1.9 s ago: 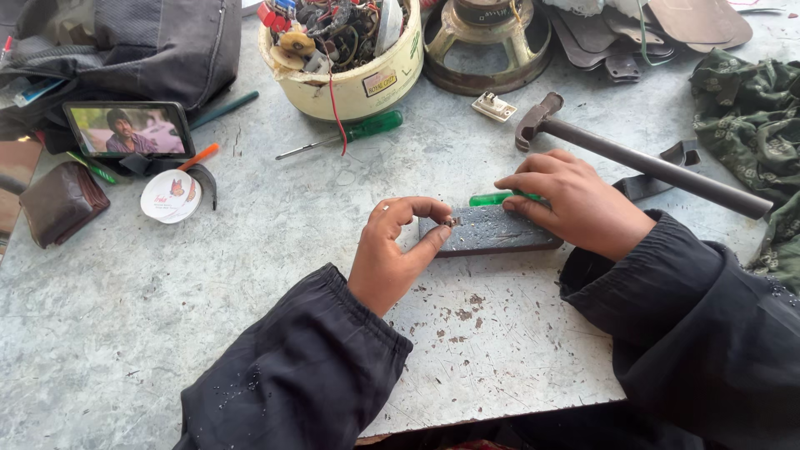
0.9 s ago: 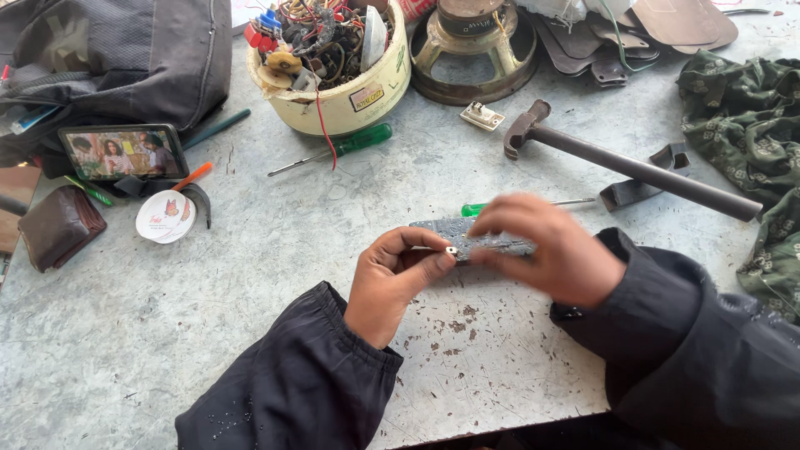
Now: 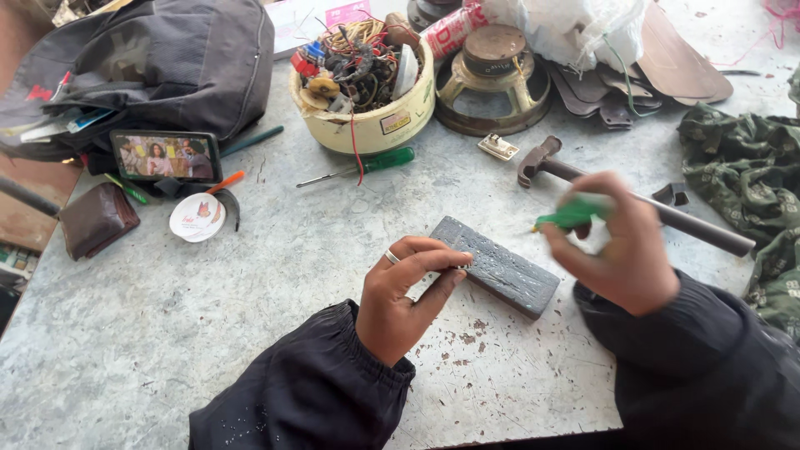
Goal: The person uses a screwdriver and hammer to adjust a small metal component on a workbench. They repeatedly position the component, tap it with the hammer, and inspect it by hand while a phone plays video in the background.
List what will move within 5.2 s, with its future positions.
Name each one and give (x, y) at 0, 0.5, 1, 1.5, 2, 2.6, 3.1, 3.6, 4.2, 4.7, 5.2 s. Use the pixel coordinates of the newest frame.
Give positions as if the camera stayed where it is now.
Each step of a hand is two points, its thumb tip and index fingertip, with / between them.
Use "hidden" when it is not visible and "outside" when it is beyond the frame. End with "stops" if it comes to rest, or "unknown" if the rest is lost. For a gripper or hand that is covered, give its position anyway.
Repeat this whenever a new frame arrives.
small metal component: (464, 266) (441, 255) (431, 241) (431, 242) (433, 245) (431, 245) (425, 243) (423, 247) (418, 242) (412, 242) (429, 274)
green screwdriver with yellow collar: (569, 219) (557, 227) (540, 225) (534, 230) (531, 225) (532, 228) (529, 235) (516, 256) (497, 267) (489, 275) (493, 277)
left hand: (460, 276)/(465, 257) (435, 263)/(434, 243) (420, 253)/(419, 228) (423, 256)/(422, 233) (424, 257)/(422, 240) (422, 255)/(420, 241) (418, 253)/(418, 237) (415, 256)/(415, 230) (401, 242)/(413, 230) (397, 243)/(409, 232) (426, 285)/(426, 262)
right hand: (540, 226)/(563, 198) (594, 224)/(566, 211) (584, 217)/(555, 209) (575, 222)/(548, 213) (572, 217)/(547, 212) (574, 218)/(548, 215) (567, 232)/(542, 217) (545, 267)/(515, 251) (522, 273)/(494, 266) (501, 296)/(486, 260) (498, 291)/(471, 260)

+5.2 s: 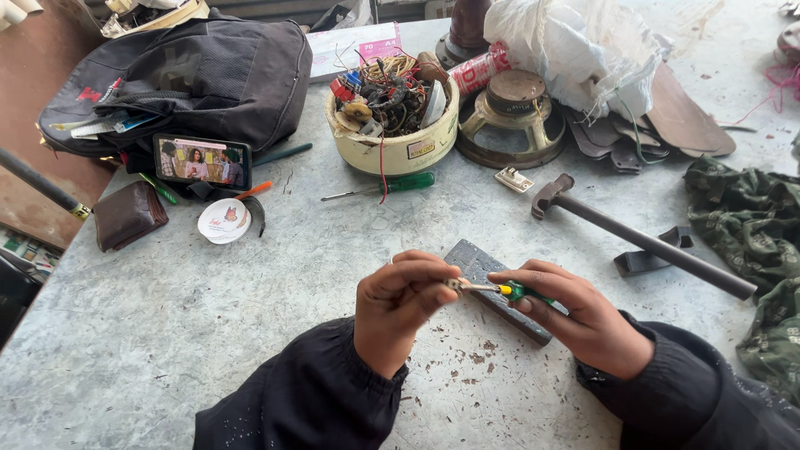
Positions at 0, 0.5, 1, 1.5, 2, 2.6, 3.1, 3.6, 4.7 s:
small metal component: (455, 285) (495, 298) (492, 296) (492, 292) (477, 283) (486, 289) (476, 282) (466, 280) (466, 280)
green screwdriver with yellow collar: (515, 291) (519, 287) (513, 287) (512, 288) (550, 247) (544, 268) stops
claw hammer: (636, 239) (636, 239) (636, 239) (636, 239) (636, 239) (636, 239) (623, 237) (545, 259) (497, 284)
left hand: (452, 295)/(454, 274) (482, 322)/(481, 305) (482, 321)/(480, 301) (478, 318)/(478, 298) (476, 291)/(475, 277) (471, 296)/(471, 283) (462, 287)/(461, 275) (469, 292)/(464, 257) (479, 309)/(450, 227)
right hand: (516, 307)/(492, 277) (521, 307)/(491, 272) (520, 306)/(489, 274) (519, 311)/(490, 274) (554, 257)/(556, 241) (681, 209)/(696, 185) (603, 242)/(612, 209) (578, 256)/(569, 208) (563, 296)/(540, 251)

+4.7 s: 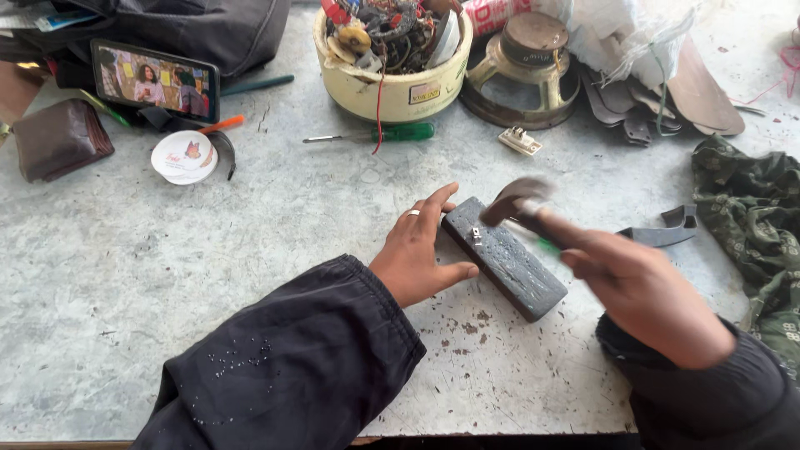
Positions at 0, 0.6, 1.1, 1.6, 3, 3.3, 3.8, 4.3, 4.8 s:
small metal component: (476, 234) (476, 234) (476, 234) (494, 247) (492, 235) (498, 236) (504, 232) (503, 242) (496, 248)
claw hammer: (575, 241) (583, 226) (592, 230) (626, 220) (590, 247) (620, 245) (673, 216) (696, 202) (646, 193)
dark gray rectangular block: (505, 259) (507, 260) (512, 243) stops
left hand: (475, 273)/(453, 183) (462, 255)/(481, 207) (483, 276)/(457, 224) (473, 252)/(474, 237) (473, 244)/(468, 239) (474, 247)/(468, 241) (472, 243)/(467, 238) (473, 245)/(474, 238) (476, 253)/(478, 242)
right hand: (569, 266)/(550, 216) (577, 244)/(572, 193) (574, 238)/(568, 187) (566, 243)/(558, 189) (585, 285)/(566, 244) (567, 284)/(548, 239) (578, 261)/(568, 240) (599, 224)/(598, 180) (597, 203)/(591, 171)

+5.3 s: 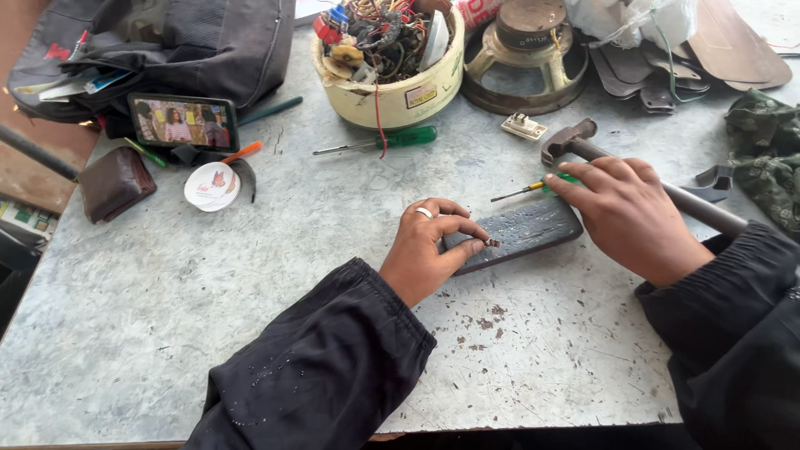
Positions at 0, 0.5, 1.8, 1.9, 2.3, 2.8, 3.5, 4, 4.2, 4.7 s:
green screwdriver with yellow collar: (552, 181) (569, 182) (590, 247) (590, 248) (560, 226) (550, 226) (486, 264) (494, 266) (509, 268) (536, 217)
claw hammer: (662, 191) (662, 191) (662, 191) (662, 191) (662, 191) (662, 191) (662, 191) (662, 191) (662, 191) (625, 231)
left hand: (479, 251)/(482, 242) (483, 248)/(485, 238) (483, 247)/(484, 239) (483, 246)/(483, 239) (482, 244)/(482, 238) (481, 247)/(485, 239) (505, 263)/(510, 232) (495, 257)/(509, 226) (498, 250)/(507, 233) (490, 226)/(493, 208)
right hand: (587, 207)/(550, 178) (579, 184)/(569, 171) (575, 277)/(540, 241) (571, 278)/(536, 241) (548, 261)/(544, 245) (536, 245)/(536, 239) (526, 258)/(517, 245) (508, 260)/(541, 244) (550, 167)/(540, 198) (569, 211)/(594, 176)

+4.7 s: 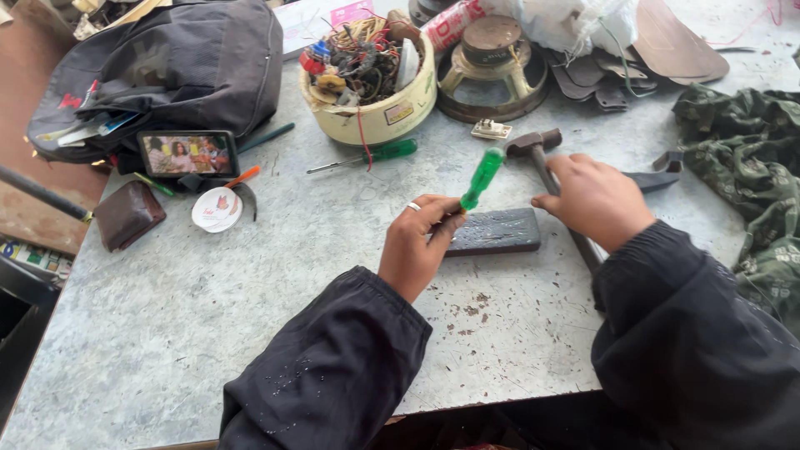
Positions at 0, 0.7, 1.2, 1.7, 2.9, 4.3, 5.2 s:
small metal component: hidden hidden hidden hidden (436, 230) (453, 216) (462, 218)
green screwdriver with yellow collar: (474, 194) (470, 203) (469, 221) (458, 208) (429, 189) (658, 147) (546, 198)
claw hammer: (562, 206) (588, 204) (483, 266) (673, 178) (445, 190) (518, 163) (518, 163)
left hand: (462, 219)/(463, 202) (455, 225)/(455, 209) (454, 234)/(454, 219) (446, 230)/(446, 213) (435, 216)/(437, 197) (450, 228)/(453, 208) (451, 228)/(455, 212)
right hand: (534, 202)/(554, 169) (615, 178)/(610, 116) (562, 272)/(544, 203) (759, 163)/(737, 180) (483, 208)/(481, 151) (677, 130)/(667, 130) (566, 201)/(549, 190)

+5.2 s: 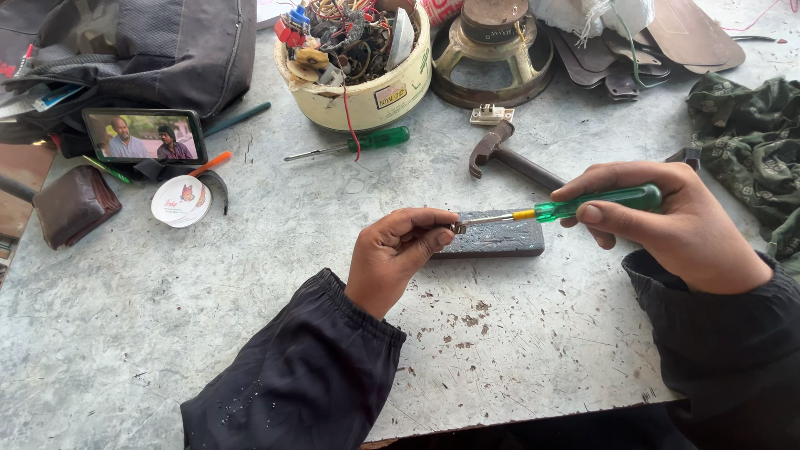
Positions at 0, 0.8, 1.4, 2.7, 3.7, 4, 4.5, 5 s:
small metal component: (459, 228) (450, 227) (443, 224) (450, 232) (461, 243) (454, 238) stops
green screwdriver with yellow collar: (556, 210) (555, 207) (557, 203) (552, 217) (533, 219) (525, 219) (516, 222) (502, 233)
left hand: (446, 239)/(451, 221) (437, 236)/(443, 218) (440, 237)/(439, 217) (439, 248)/(445, 238) (456, 249)/(455, 235) (447, 246)/(444, 236) (445, 250)/(440, 242) (443, 250)/(439, 243)
right hand: (580, 215)/(559, 200) (587, 204)/(561, 193) (594, 194)/(567, 188) (586, 222)/(558, 208) (549, 228)/(538, 201) (539, 231)/(533, 204) (530, 238)/(524, 203) (518, 249)/(518, 213)

